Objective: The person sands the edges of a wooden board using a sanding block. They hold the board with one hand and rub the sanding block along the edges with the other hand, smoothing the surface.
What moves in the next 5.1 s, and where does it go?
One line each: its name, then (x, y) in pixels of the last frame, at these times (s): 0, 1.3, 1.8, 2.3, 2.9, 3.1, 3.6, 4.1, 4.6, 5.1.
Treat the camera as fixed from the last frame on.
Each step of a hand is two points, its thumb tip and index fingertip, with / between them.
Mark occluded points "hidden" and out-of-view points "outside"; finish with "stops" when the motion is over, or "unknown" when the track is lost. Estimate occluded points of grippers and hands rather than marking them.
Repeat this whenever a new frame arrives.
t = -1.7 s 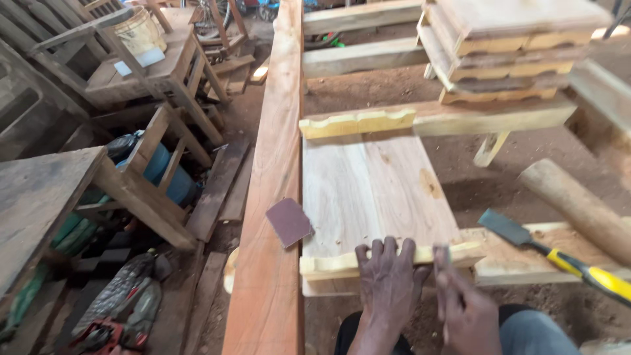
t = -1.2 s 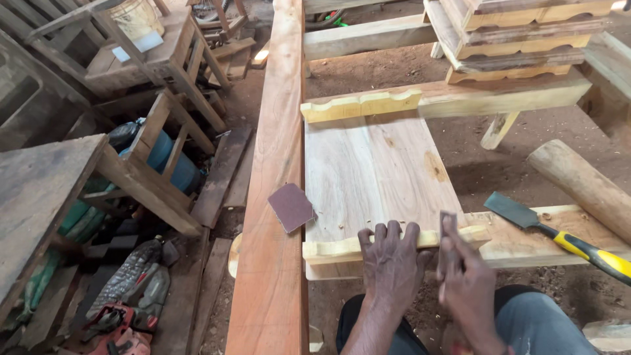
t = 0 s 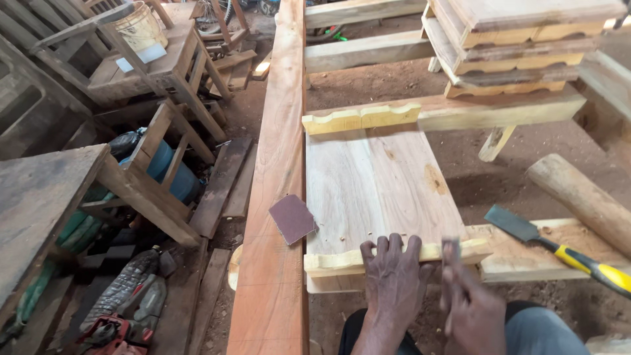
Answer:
narrow maroon sanding block with green edge: (451, 254) (473, 261) (471, 234) (480, 250) (477, 231) (480, 241) (481, 244) (475, 242) (472, 246) (473, 247)
left hand: (429, 269)/(414, 252) (438, 268)/(420, 250) (435, 266)/(417, 248) (439, 265)/(419, 246) (440, 265)/(418, 247) (441, 267)/(419, 250) (439, 264)/(420, 247) (440, 268)/(418, 251) (441, 264)/(421, 247) (442, 270)/(422, 251)
right hand: (446, 273)/(447, 247) (463, 282)/(464, 253) (474, 260)/(467, 228) (476, 277)/(474, 245) (478, 257)/(475, 235) (482, 266)/(472, 236) (482, 269)/(477, 242) (476, 267)/(467, 237) (473, 273)/(465, 241) (470, 267)/(467, 239)

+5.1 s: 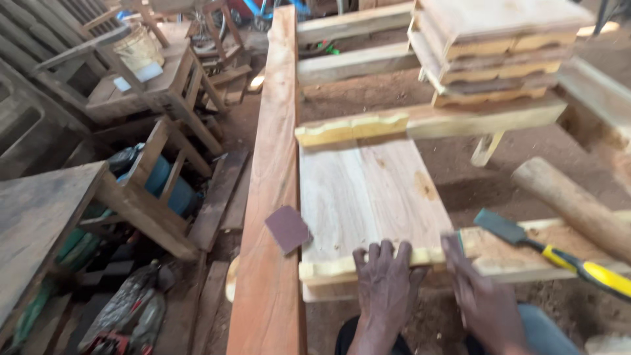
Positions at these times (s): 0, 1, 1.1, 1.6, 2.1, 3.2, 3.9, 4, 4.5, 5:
narrow maroon sanding block with green edge: (453, 248) (433, 243) (435, 242) (438, 258) (443, 237) (467, 251) (457, 257) (451, 247) (451, 249) (446, 243)
right hand: (451, 268)/(447, 241) (437, 252)/(425, 254) (437, 256)/(428, 260) (433, 268)/(428, 255) (445, 259)/(439, 240) (467, 278)/(460, 250) (454, 282)/(447, 255) (449, 270)/(442, 244) (448, 272)/(443, 250) (444, 266)/(441, 245)

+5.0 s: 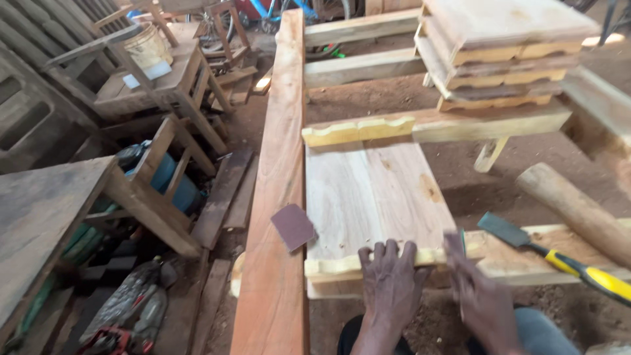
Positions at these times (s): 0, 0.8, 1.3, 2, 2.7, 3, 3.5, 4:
narrow maroon sanding block with green edge: (455, 247) (443, 250) (447, 255) (459, 240) (471, 236) (545, 247) (532, 251) (506, 251)
left hand: (430, 273)/(411, 258) (424, 270)/(410, 253) (430, 274)/(415, 258) (428, 272)/(413, 254) (438, 275)/(415, 260) (444, 272)/(428, 236) (503, 319)/(477, 263) (408, 273)/(392, 247)
right hand: (452, 269)/(449, 248) (442, 262)/(441, 263) (442, 264)/(440, 257) (458, 265)/(452, 242) (466, 258)/(462, 236) (544, 250)/(554, 225) (535, 254)/(541, 233) (516, 263)/(517, 248)

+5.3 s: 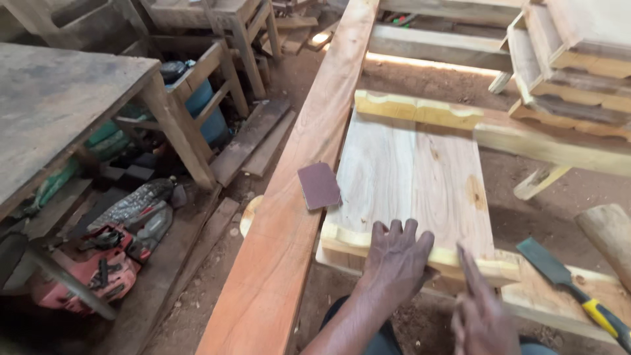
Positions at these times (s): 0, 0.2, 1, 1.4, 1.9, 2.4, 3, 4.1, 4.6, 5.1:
narrow maroon sanding block with green edge: (466, 264) (460, 239) (457, 254) (456, 241) (458, 261) (452, 233) (455, 237) (453, 233) (461, 260) (468, 240)
left hand: (435, 273)/(421, 242) (431, 268)/(415, 238) (428, 269)/(415, 239) (426, 268)/(408, 242) (432, 267)/(416, 239) (428, 264)/(414, 237) (429, 264)/(413, 239) (430, 267)/(416, 239) (432, 263)/(414, 238) (433, 265)/(420, 240)
right hand: (461, 269)/(454, 232) (463, 264)/(454, 229) (461, 288)/(458, 243) (465, 275)/(461, 232) (464, 264)/(459, 222) (451, 265)/(452, 229) (455, 267)/(453, 230) (452, 268)/(454, 226) (464, 297)/(471, 242) (464, 282)/(474, 237)

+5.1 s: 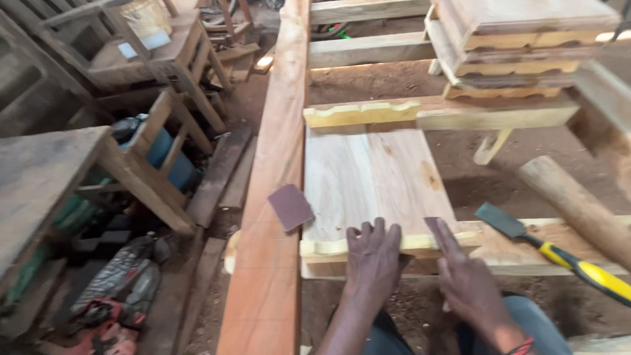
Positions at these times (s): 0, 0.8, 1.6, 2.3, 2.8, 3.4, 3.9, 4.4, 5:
narrow maroon sanding block with green edge: (437, 233) (447, 255) (451, 250) (441, 246) (443, 237) (566, 252) (543, 248) (428, 210) (440, 242)
left hand: (411, 265)/(394, 244) (416, 269)/(395, 250) (413, 263)/(393, 245) (415, 262)/(398, 240) (420, 266)/(405, 239) (462, 286)/(464, 245) (420, 267)/(391, 246) (417, 273)/(385, 254) (412, 273)/(377, 251)
right hand: (444, 272)/(441, 229) (457, 289)/(453, 238) (463, 281)/(458, 234) (452, 274)/(437, 228) (451, 265)/(438, 234) (580, 274)/(554, 240) (550, 257)/(523, 235) (434, 222)/(427, 210) (434, 258)/(432, 243)

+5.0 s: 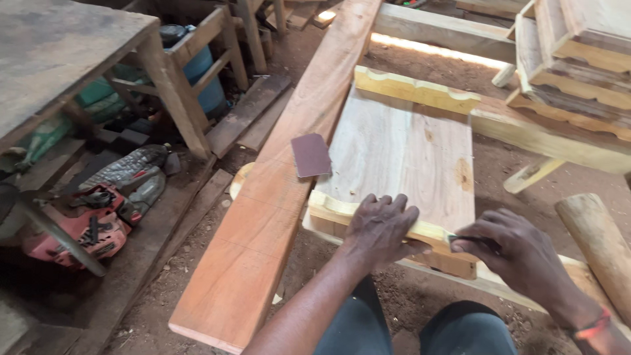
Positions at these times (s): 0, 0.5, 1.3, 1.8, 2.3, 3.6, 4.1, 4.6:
narrow maroon sanding block with green edge: (471, 240) (452, 243) (472, 243) (474, 235) (498, 241) (502, 284) (347, 192) (353, 206)
left hand: (429, 259)/(399, 227) (427, 255)/(403, 225) (431, 257)/(406, 226) (430, 256)/(403, 226) (429, 256)/(401, 229) (523, 307)/(509, 289) (344, 202)/(339, 195) (352, 218)/(351, 196)
right hand: (460, 252)/(461, 238) (441, 250)/(441, 236) (456, 251)/(456, 240) (458, 245)/(463, 243) (477, 250)/(488, 244) (521, 281)/(505, 278) (439, 193)/(437, 197) (424, 193)/(428, 203)

